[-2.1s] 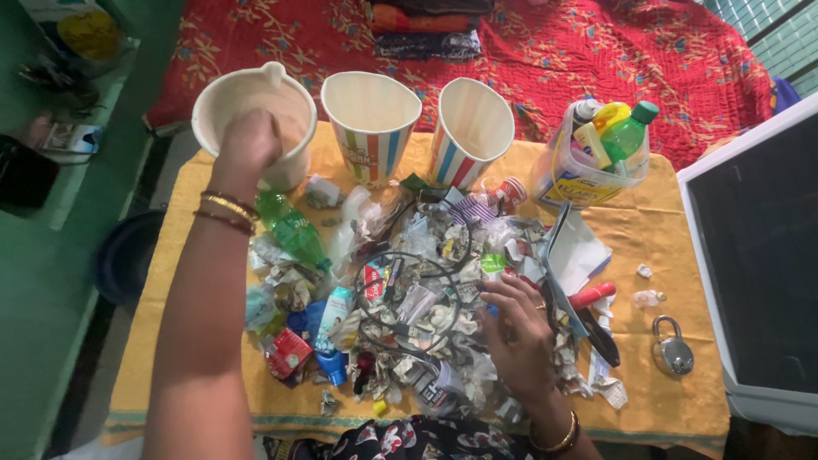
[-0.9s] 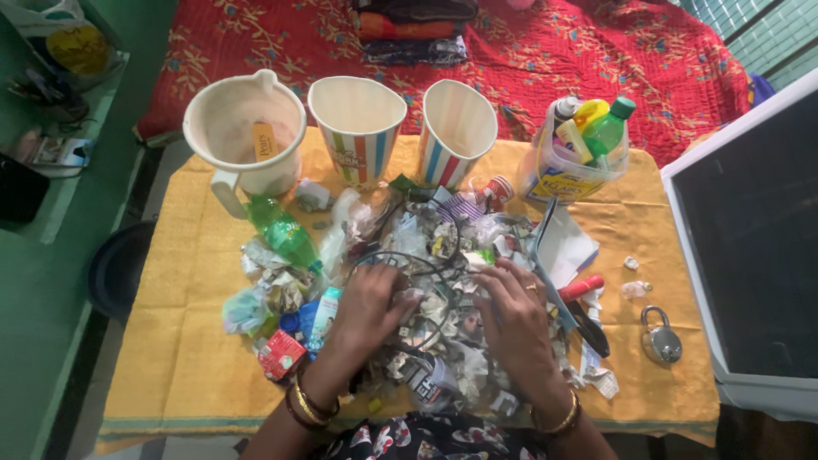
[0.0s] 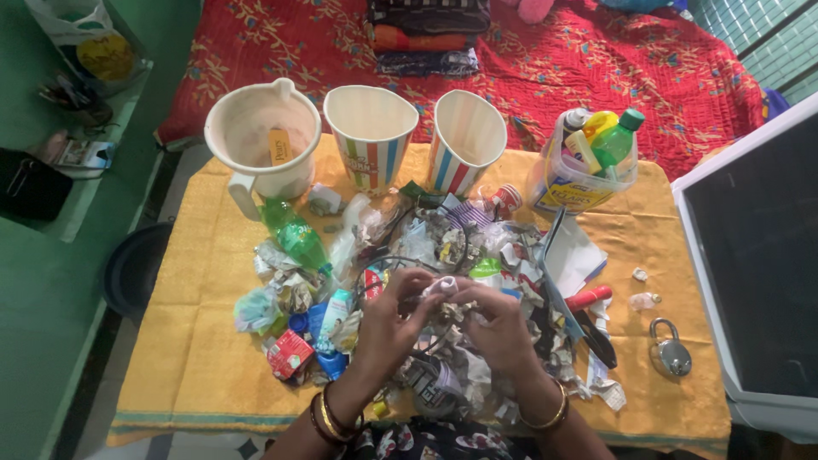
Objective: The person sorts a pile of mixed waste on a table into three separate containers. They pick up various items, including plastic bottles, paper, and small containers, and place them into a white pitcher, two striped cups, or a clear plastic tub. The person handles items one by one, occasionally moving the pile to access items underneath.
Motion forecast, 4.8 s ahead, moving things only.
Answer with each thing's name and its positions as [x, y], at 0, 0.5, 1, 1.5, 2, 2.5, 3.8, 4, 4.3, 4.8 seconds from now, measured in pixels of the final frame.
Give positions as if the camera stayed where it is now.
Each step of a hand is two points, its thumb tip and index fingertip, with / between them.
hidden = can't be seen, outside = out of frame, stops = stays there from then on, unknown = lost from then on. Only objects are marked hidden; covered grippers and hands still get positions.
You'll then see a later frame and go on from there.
crumpled printed paper scrap: [441, 289] [394, 202] [258, 158] stops
left hand: [436, 293]/[429, 275] [350, 257]/[348, 242] [327, 280]/[327, 266] [361, 283]/[356, 267] [396, 289]/[404, 271] [432, 317]/[427, 298] [412, 295]/[408, 283] [408, 288]/[404, 275] [419, 292]/[427, 273] [440, 251]/[441, 217]
right hand: [460, 314]/[447, 297] [400, 223]/[390, 203] [256, 132]/[247, 106] [450, 275]/[450, 260] [469, 293]/[468, 283] [471, 275]/[461, 236] [525, 272]/[533, 263] [533, 283]/[540, 274] [493, 278]/[500, 268] [479, 291]/[487, 261]

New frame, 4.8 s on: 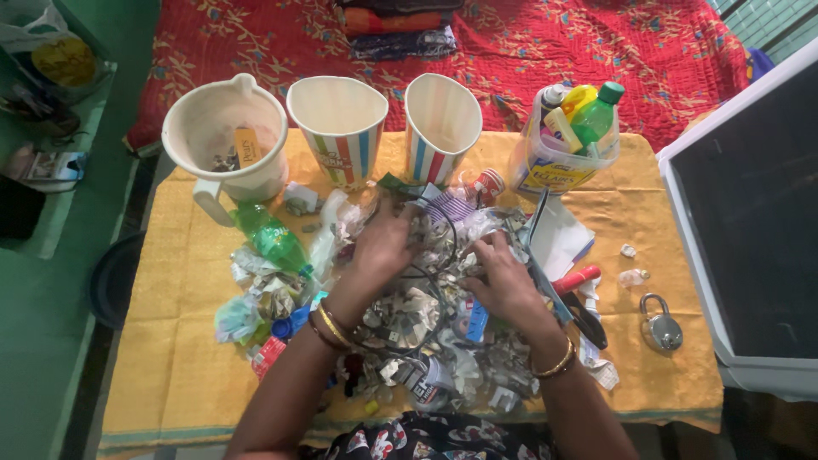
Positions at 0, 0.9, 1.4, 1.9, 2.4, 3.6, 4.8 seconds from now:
bunch of newspaper scraps: [415, 230] [401, 253] [227, 100] [258, 138] stops
left hand: [420, 243]/[419, 208] [419, 261]/[422, 245] [251, 116]/[241, 89] [273, 160]/[254, 142] [254, 181]/[261, 171] [377, 244]/[369, 199] [394, 274]/[408, 269]
right hand: [462, 282]/[469, 251] [410, 288]/[407, 240] [468, 271]/[470, 256] [493, 265]/[496, 252] [442, 262]/[440, 235] [461, 296]/[460, 281] [494, 248]/[501, 231]

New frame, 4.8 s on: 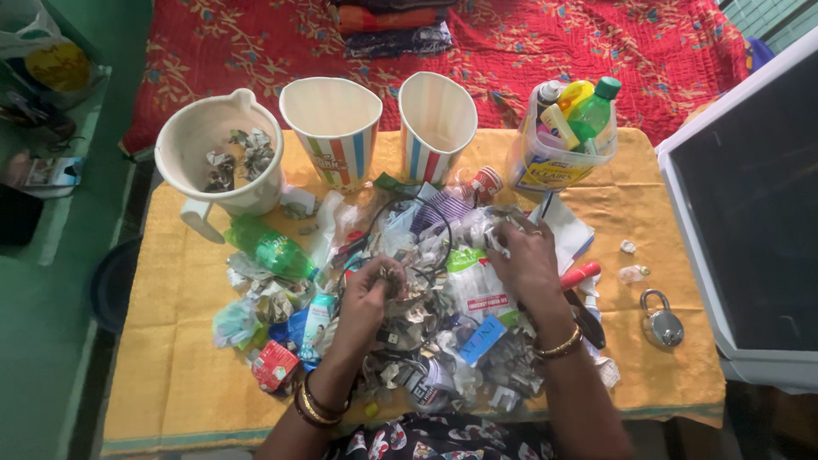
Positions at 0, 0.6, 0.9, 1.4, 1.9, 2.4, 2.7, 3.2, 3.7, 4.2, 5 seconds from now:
green and white wrapper: [479, 286] [479, 286] [479, 286] [458, 257] [442, 276] [437, 282] [431, 274] [447, 306] [476, 318] stops
wad of crumpled newspaper: [387, 277] [399, 276] [378, 267] [404, 288] [393, 298] [378, 304] [372, 308] [370, 310] [381, 302] [385, 303] [367, 296]
left hand: [390, 281]/[403, 275] [404, 268]/[411, 259] [381, 273]/[385, 257] [409, 273]/[417, 269] [382, 275]/[390, 259] [366, 273]/[381, 267] [363, 278]/[380, 270] [361, 271]/[378, 265] [360, 270]/[377, 275] [371, 273]/[392, 267] [350, 264]/[373, 276]
right hand: [490, 250]/[497, 232] [402, 309]/[399, 305] [501, 287]/[482, 265] [431, 288]/[424, 274] [442, 303]/[438, 251] [433, 304]/[423, 264] [436, 285]/[436, 267] [436, 317]/[434, 279] [391, 309]/[392, 296] [387, 307]/[386, 298] [474, 248]/[476, 242]

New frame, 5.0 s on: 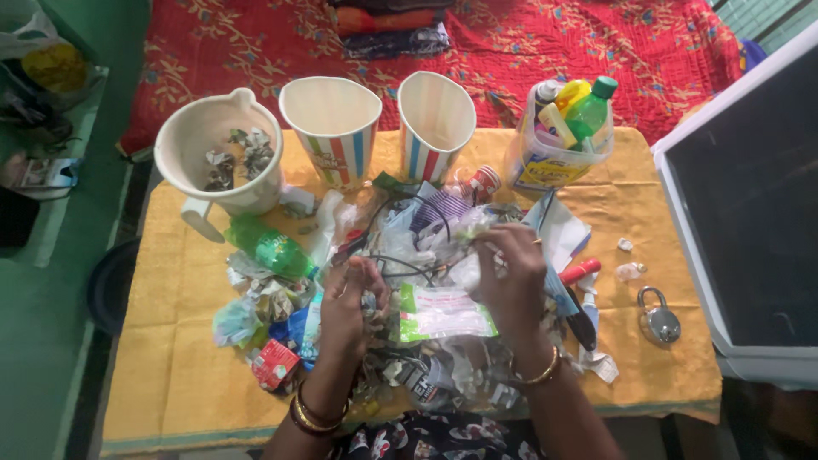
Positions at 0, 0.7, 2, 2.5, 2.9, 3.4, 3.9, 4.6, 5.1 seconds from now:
green and white wrapper: [446, 313] [426, 282] [496, 215] stops
wad of crumpled newspaper: [369, 294] [302, 292] [330, 288] [359, 292] [391, 286] [144, 138] [170, 152] [202, 171] [202, 171]
left hand: [353, 261]/[375, 274] [313, 272]/[335, 283] [343, 285]/[354, 264] [365, 270]/[383, 278] [401, 283]/[413, 284] [177, 137]/[195, 139] [264, 156]/[259, 139] [229, 219]/[228, 215] [265, 284]/[229, 251]
right hand: [476, 247]/[478, 241] [444, 307]/[441, 264] [443, 315]/[442, 286] [463, 288]/[458, 275] [414, 298]/[413, 292] [434, 301]/[421, 292] [444, 292]/[433, 284] [329, 252]/[307, 219] [307, 224]/[308, 223]

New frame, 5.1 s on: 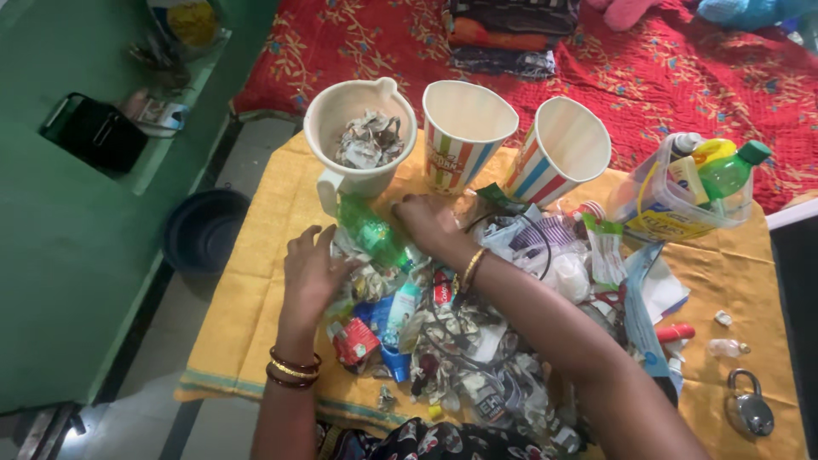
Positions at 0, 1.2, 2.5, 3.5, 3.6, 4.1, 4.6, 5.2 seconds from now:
left hand: [358, 265]/[333, 225] [351, 240]/[344, 233] [364, 161]/[373, 152] [340, 220]/[346, 193] [329, 230]/[332, 207] [358, 277]/[351, 265] [338, 262]/[345, 257] [387, 272]/[389, 256]
right hand: [402, 216]/[402, 216] [407, 182]/[404, 177] [444, 226]/[415, 205] [362, 276]/[349, 258] [362, 252]/[353, 236] [384, 258]/[379, 252] [388, 227]/[390, 223] [454, 301]/[433, 288]

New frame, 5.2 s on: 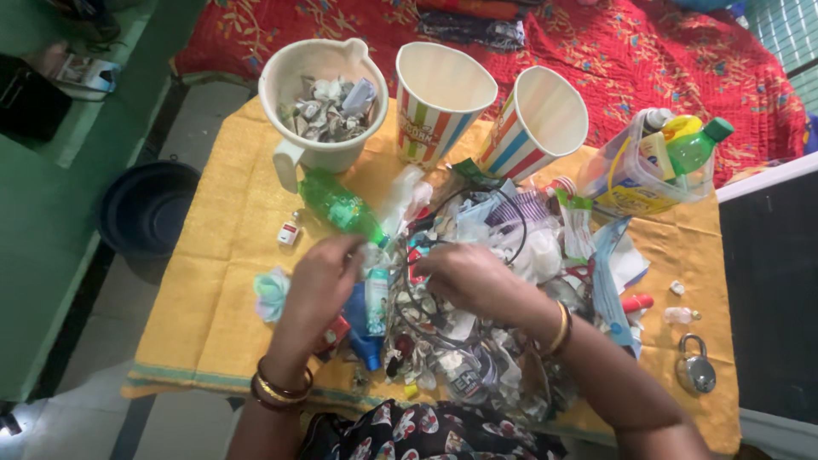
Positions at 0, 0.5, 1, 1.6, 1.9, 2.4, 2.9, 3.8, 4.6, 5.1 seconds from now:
left hand: [360, 255]/[363, 238] [422, 312]/[417, 270] [423, 301]/[417, 288] [414, 278]/[406, 276] [428, 278]/[424, 278] [480, 294]/[480, 267] [430, 259]/[434, 270] [412, 387]/[420, 343] [437, 331]/[455, 318] [440, 356]/[438, 335]
right hand: [431, 285]/[409, 271] [461, 307]/[459, 292] [485, 299]/[488, 291] [491, 303]/[494, 302] [540, 296]/[538, 299] [495, 299]/[500, 294] [491, 305]/[492, 296] [542, 284]/[544, 270] [531, 330]/[538, 320] [592, 301]/[591, 292]

